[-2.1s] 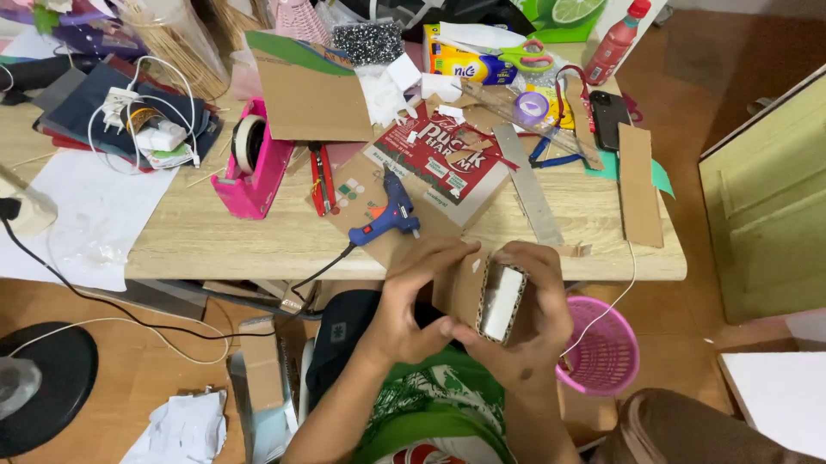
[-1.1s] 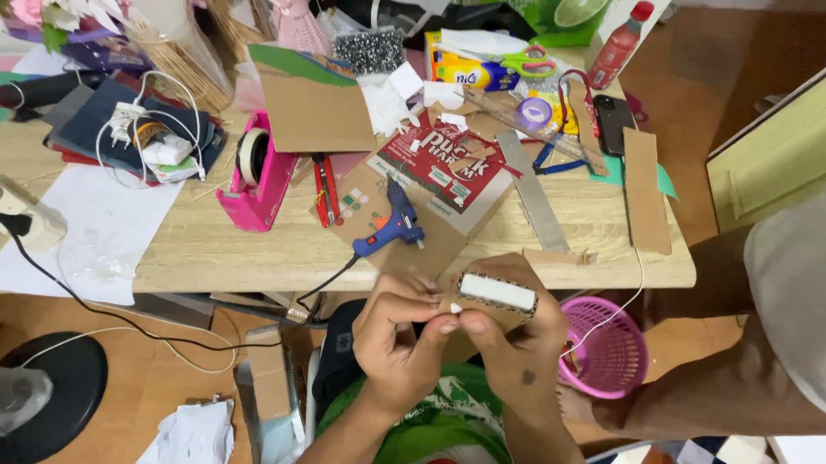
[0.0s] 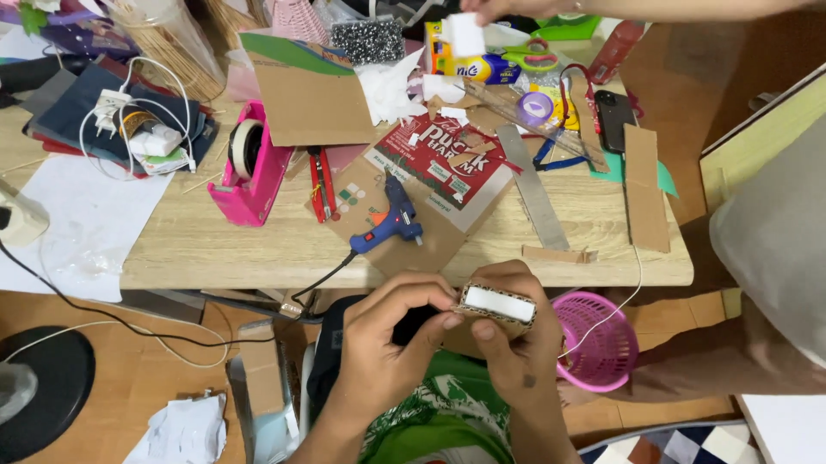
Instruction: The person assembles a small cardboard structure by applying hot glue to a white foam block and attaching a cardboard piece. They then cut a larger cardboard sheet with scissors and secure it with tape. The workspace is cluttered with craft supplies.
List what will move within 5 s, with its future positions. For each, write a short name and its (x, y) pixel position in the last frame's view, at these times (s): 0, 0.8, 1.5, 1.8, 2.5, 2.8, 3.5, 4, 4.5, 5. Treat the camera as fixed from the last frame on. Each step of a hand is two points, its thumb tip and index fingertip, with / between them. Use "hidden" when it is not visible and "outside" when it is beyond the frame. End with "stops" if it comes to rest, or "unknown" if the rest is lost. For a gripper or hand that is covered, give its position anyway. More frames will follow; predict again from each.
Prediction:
cardboard sleeve with white foam end: (490, 316) (521, 323) (516, 315) (513, 310) (527, 317) (522, 317) (490, 296) (491, 291) (491, 312) (494, 329)
left hand: (456, 310)/(453, 306) (440, 283)/(438, 283) (479, 323)/(476, 312) (476, 312)/(474, 308) (491, 323)/(490, 319) (478, 309)/(478, 304) (465, 280)/(467, 271) (470, 288)/(464, 272) (454, 309)/(443, 302) (511, 360)/(533, 320)
right hand: (479, 320)/(480, 286) (496, 337)/(501, 295) (488, 327)/(500, 292) (493, 320)/(498, 285) (503, 333)/(509, 295) (492, 323)/(498, 287) (483, 275)/(481, 263) (502, 282)/(486, 261) (532, 329)/(486, 262) (539, 254)/(498, 235)

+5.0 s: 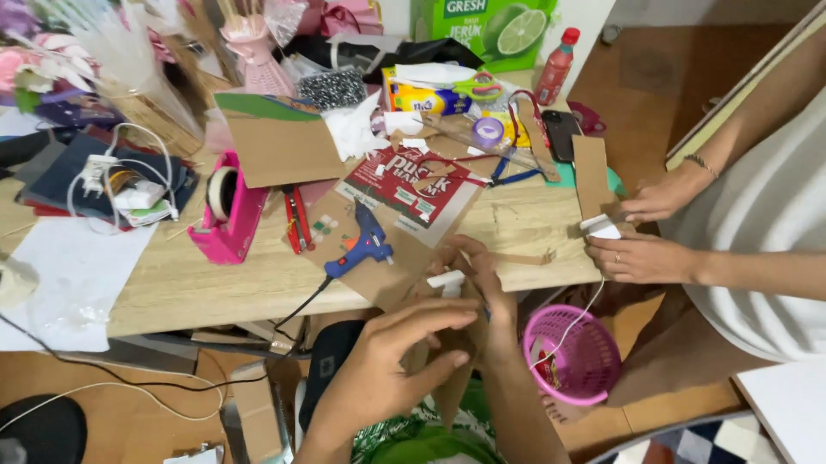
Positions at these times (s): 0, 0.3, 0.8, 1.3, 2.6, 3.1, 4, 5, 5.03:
cardboard sleeve with white foam end: (449, 329) (449, 299) (456, 306) (421, 297) (426, 315) (457, 339) (417, 209) (414, 215) (413, 215)
blue hot glue gun: (364, 244) (364, 244) (364, 244) (364, 244) (364, 244) (364, 244) (315, 249) (362, 305) (361, 304)
left hand: (464, 354)/(477, 313) (440, 311)/(447, 303) (436, 308)/(423, 264) (403, 285)/(391, 259) (419, 305)/(411, 273) (437, 316)/(422, 287) (354, 291)/(325, 249) (386, 302)/(356, 321) (384, 299)/(355, 319)
right hand: (484, 255)/(448, 244) (440, 323)/(449, 248) (464, 304)/(475, 244) (428, 320)/(443, 248) (486, 278)/(433, 273) (498, 311)/(445, 279) (409, 262)/(440, 244) (392, 277)/(392, 233) (393, 276)/(391, 233)

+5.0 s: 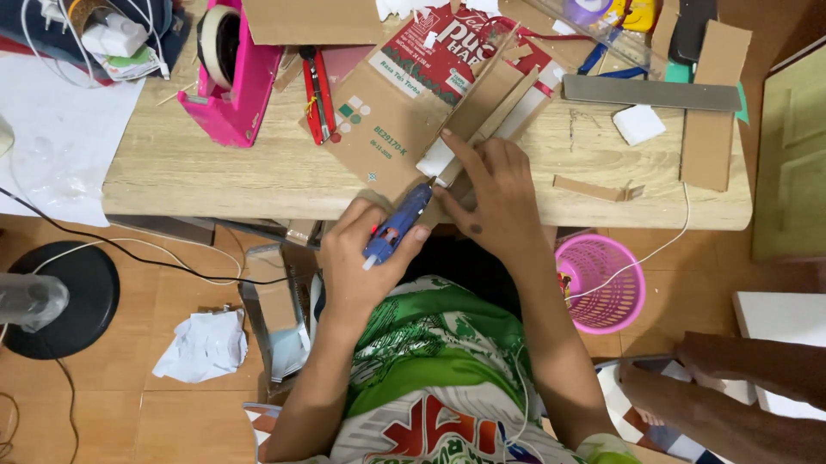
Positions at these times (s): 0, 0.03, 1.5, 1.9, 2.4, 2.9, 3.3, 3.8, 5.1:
cardboard sleeve with white foam end: (478, 113) (477, 113) (482, 109) (492, 109) (493, 110) (491, 108) (489, 107) (444, 174) (453, 158)
blue hot glue gun: (399, 223) (397, 222) (412, 208) (404, 194) (402, 192) (412, 205) (408, 214) (362, 239) (459, 232)
left hand: (429, 224)/(389, 240) (426, 220)/(388, 238) (436, 201)/(399, 228) (425, 189)/(394, 207) (423, 187)/(391, 208) (431, 201)/(399, 220) (428, 213)/(393, 231) (359, 231)/(359, 246) (475, 237)/(438, 252)
right hand: (434, 188)/(444, 134) (435, 187)/(443, 133) (448, 195)/(440, 137) (449, 195)/(440, 135) (449, 195)/(440, 136) (449, 193)/(439, 134) (449, 194)/(440, 136) (469, 137)/(448, 93) (481, 151)/(474, 141)

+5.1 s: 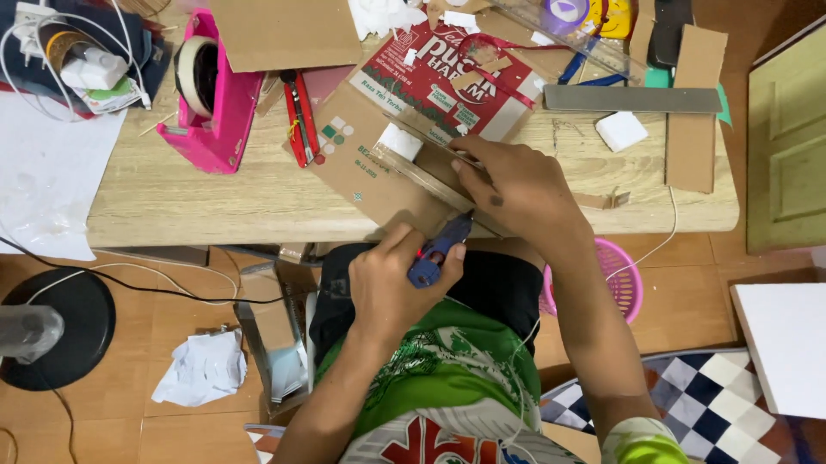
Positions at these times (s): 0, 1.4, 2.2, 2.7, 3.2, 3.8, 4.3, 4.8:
cardboard sleeve with white foam end: (432, 174) (417, 201) (414, 202) (418, 192) (445, 265) (376, 210) (423, 214) (403, 249)
blue hot glue gun: (439, 250) (342, 172) stops
left hand: (458, 252)/(423, 269) (394, 181)/(369, 110) (399, 194)/(381, 124) (441, 222)/(392, 162) (426, 286)/(433, 239) (296, 180)/(310, 188) (332, 228)/(270, 201) (452, 309)/(460, 313)
right hand: (460, 166)/(452, 155) (447, 232)/(441, 157) (432, 250)/(433, 169) (454, 250)/(450, 194) (452, 279)/(456, 241) (433, 277)/(452, 202) (465, 275)/(483, 228) (446, 300)/(444, 271)

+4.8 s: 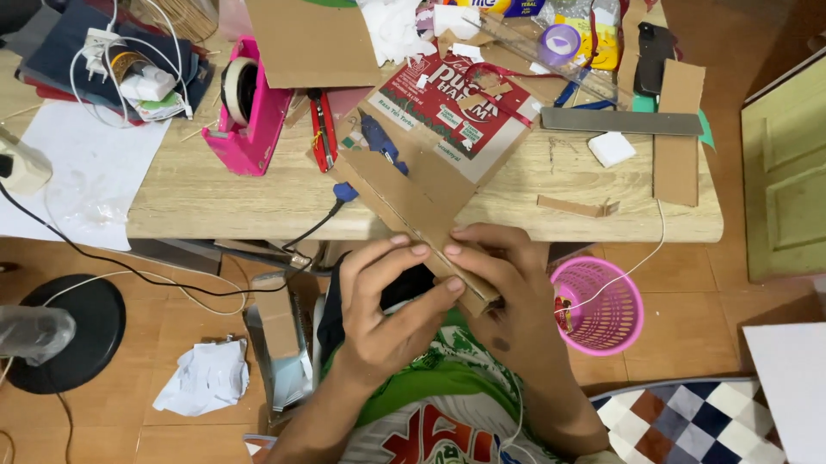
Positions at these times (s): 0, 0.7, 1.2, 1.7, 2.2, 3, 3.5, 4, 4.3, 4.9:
cardboard sleeve with white foam end: (416, 226) (448, 266) (465, 279) (451, 255) (467, 250) (460, 278) (444, 270) (437, 265) (439, 269) (452, 273)
left hand: (456, 280)/(463, 281) (436, 276)/(440, 273) (440, 282)/(438, 270) (437, 269)/(433, 242) (445, 266)/(442, 239) (437, 284)/(446, 280) (426, 277)/(422, 270) (426, 284)/(421, 277) stops
right hand: (451, 274)/(451, 245) (457, 291)/(459, 255) (458, 289)/(469, 255) (469, 259)/(484, 222) (463, 250)/(462, 228) (499, 272)/(489, 257) (486, 331)/(478, 310) (470, 325)/(469, 305) (473, 324)/(460, 298) (479, 333)/(456, 305)

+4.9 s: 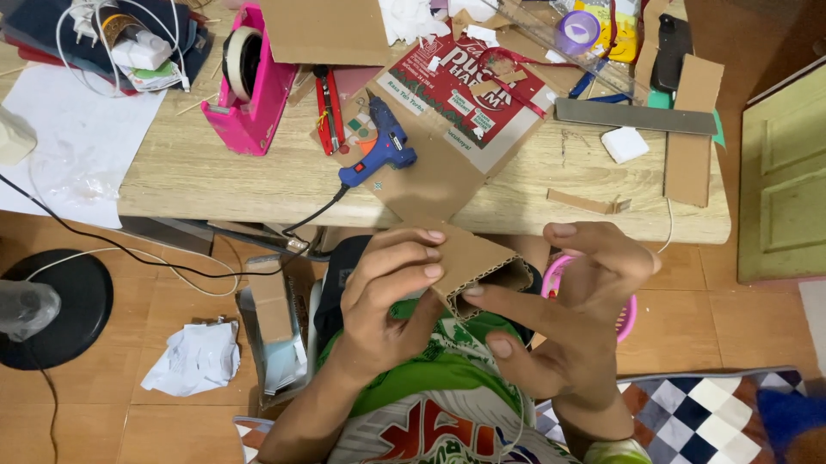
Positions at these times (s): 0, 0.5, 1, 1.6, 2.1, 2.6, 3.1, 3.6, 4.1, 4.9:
cardboard sleeve with white foam end: (472, 268) (479, 271) (473, 261) (472, 245) (446, 232) (481, 270) (464, 267) (459, 267) (458, 270) (502, 258)
left hand: (443, 280)/(439, 272) (444, 280)/(443, 272) (440, 271)/(440, 262) (443, 263)/(437, 244) (440, 256)/(417, 222) (453, 276)/(464, 257) (445, 277)/(451, 247) (440, 277)/(442, 230) (437, 280)/(438, 233) (487, 273)/(486, 237)
right hand: (500, 332)/(476, 302) (508, 324)/(476, 299) (511, 282)/(480, 280) (506, 270)/(478, 254) (522, 251)/(569, 282) (507, 272)/(539, 227) (559, 264)/(602, 225) (534, 249)/(570, 224) (528, 262)/(549, 231) (501, 278)/(467, 222)

